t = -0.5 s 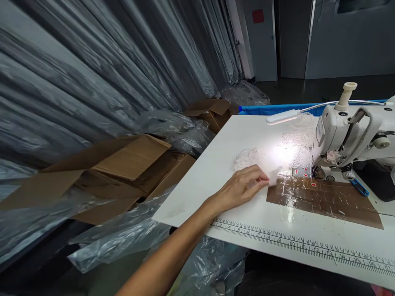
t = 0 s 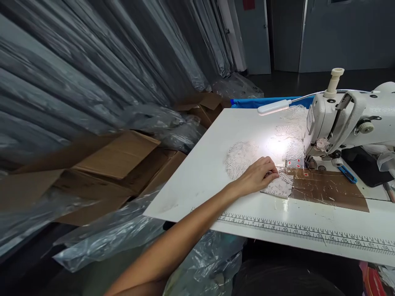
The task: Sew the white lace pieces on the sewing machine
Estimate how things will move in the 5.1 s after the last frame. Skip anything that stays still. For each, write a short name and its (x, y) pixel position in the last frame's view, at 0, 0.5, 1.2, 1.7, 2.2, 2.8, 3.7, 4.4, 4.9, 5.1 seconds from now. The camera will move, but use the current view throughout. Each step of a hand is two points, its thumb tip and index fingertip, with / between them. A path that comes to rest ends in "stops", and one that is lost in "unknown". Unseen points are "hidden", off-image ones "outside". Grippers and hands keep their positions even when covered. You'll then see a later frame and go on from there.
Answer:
white lace piece: (275, 182) (279, 184) (291, 208) (291, 178) (293, 176) (293, 177) (293, 175) (292, 176) (291, 173) (291, 173)
left hand: (278, 174)/(275, 176) (290, 190)/(286, 190) (294, 188)/(299, 183) (287, 154)/(288, 149) (298, 183)/(306, 171) (302, 177)/(303, 166) (302, 179)/(305, 182) (302, 179)/(305, 182) (300, 176)/(301, 178) (300, 175)/(304, 174)

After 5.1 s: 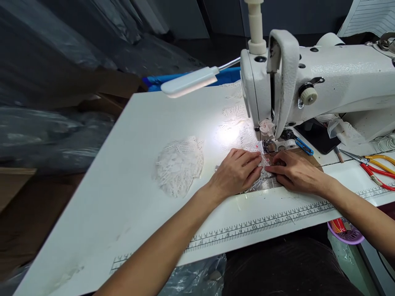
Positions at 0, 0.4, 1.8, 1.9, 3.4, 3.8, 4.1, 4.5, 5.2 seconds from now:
white lace piece: (251, 164) (250, 164) (247, 153) (247, 153) (244, 144) (244, 142) (243, 141) stops
left hand: (259, 165)/(264, 162) (260, 166)/(265, 159) (259, 161)/(264, 152) (258, 162)/(266, 153) (259, 161)/(264, 156) (258, 160)/(265, 156) (258, 159)/(265, 155) (261, 153)/(263, 149) (263, 156)/(264, 156)
right hand: (276, 172)/(263, 171) (276, 172)/(264, 171) (272, 169)/(263, 169) (272, 170)/(262, 168) (273, 167)/(260, 164) (272, 167)/(259, 164) (272, 167)/(259, 162) (272, 161)/(263, 155) (281, 155)/(274, 156)

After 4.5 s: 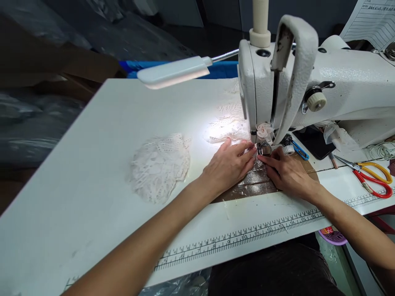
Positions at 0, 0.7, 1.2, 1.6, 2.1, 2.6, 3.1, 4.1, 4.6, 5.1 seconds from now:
blue thread snips: (299, 150) (299, 150) (299, 150) (299, 150) (299, 150) (298, 154) (296, 157) (264, 150) (265, 150) (288, 162)
left hand: (256, 156)/(258, 152) (258, 160)/(258, 160) (256, 157)/(258, 159) (258, 160)/(258, 162) (257, 165)/(259, 165) (252, 171)/(254, 173) (250, 162)/(261, 165) (254, 155)/(252, 143) (255, 154)/(252, 141) (250, 155)/(253, 154)
right hand: (267, 165)/(257, 158) (276, 159)/(269, 160) (275, 160)/(266, 155) (272, 163)/(261, 157) (278, 159)/(264, 156) (289, 146)/(288, 143) (290, 159)/(290, 163) (260, 153)/(265, 150) (258, 153)/(264, 150) (280, 164)/(284, 160)

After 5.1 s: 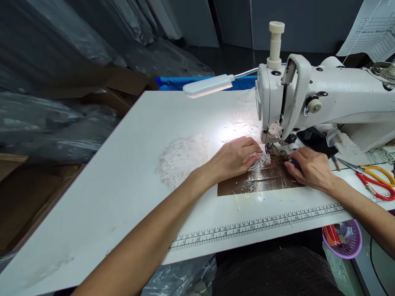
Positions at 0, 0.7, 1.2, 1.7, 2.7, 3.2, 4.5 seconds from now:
white lace piece: (248, 145) (246, 141) (245, 140) (246, 141) (245, 140) (244, 137) (247, 136)
blue thread snips: (293, 162) (306, 154) stops
left hand: (258, 154)/(261, 154) (264, 157)/(264, 160) (264, 158)/(263, 161) (263, 162)/(263, 164) (262, 163)/(264, 161) (261, 162)/(264, 156) (272, 116)/(273, 111)
right hand: (285, 162)/(289, 160) (280, 157)/(276, 159) (276, 163)/(266, 157) (279, 159)/(268, 155) (273, 163)/(263, 160) (278, 148)/(278, 158) (288, 154)/(283, 153)

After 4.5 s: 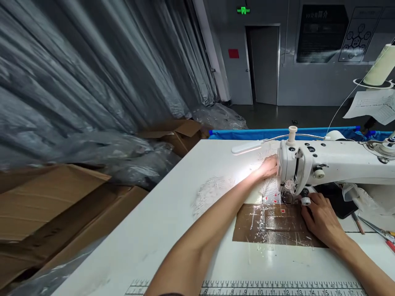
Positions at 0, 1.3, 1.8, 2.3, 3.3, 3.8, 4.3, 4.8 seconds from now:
white lace piece: (209, 196) (215, 200) (213, 201) (237, 246) (267, 224) (266, 222) (271, 223) (266, 229)
left hand: (289, 165)/(290, 160) (217, 201)/(215, 205) (210, 191)/(208, 196) (240, 220)/(236, 228) (260, 198)/(262, 192) (274, 184)/(272, 191) (280, 237)/(278, 217) (282, 213)/(283, 215)

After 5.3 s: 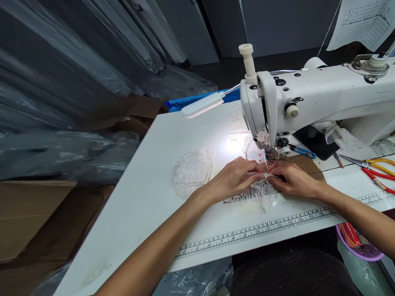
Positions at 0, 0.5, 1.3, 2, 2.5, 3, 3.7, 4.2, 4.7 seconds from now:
white lace piece: (255, 186) (248, 176) (252, 169) (251, 168) (252, 168) (253, 172) (252, 170) (253, 168) (252, 161)
left hand: (262, 173)/(262, 176) (266, 160)/(262, 161) (264, 181)/(263, 183) (264, 178)/(264, 180) (265, 177)/(264, 180) (265, 179)/(266, 181) (267, 183)/(266, 167) (265, 180)/(268, 163) (264, 172)/(266, 161)
right hand: (266, 178)/(265, 183) (259, 175)/(263, 183) (274, 165)/(264, 160) (278, 184)/(267, 184) (277, 185)/(266, 185) (281, 174)/(270, 173) (279, 178)/(268, 178) (278, 179)/(268, 178) (276, 177)/(264, 173)

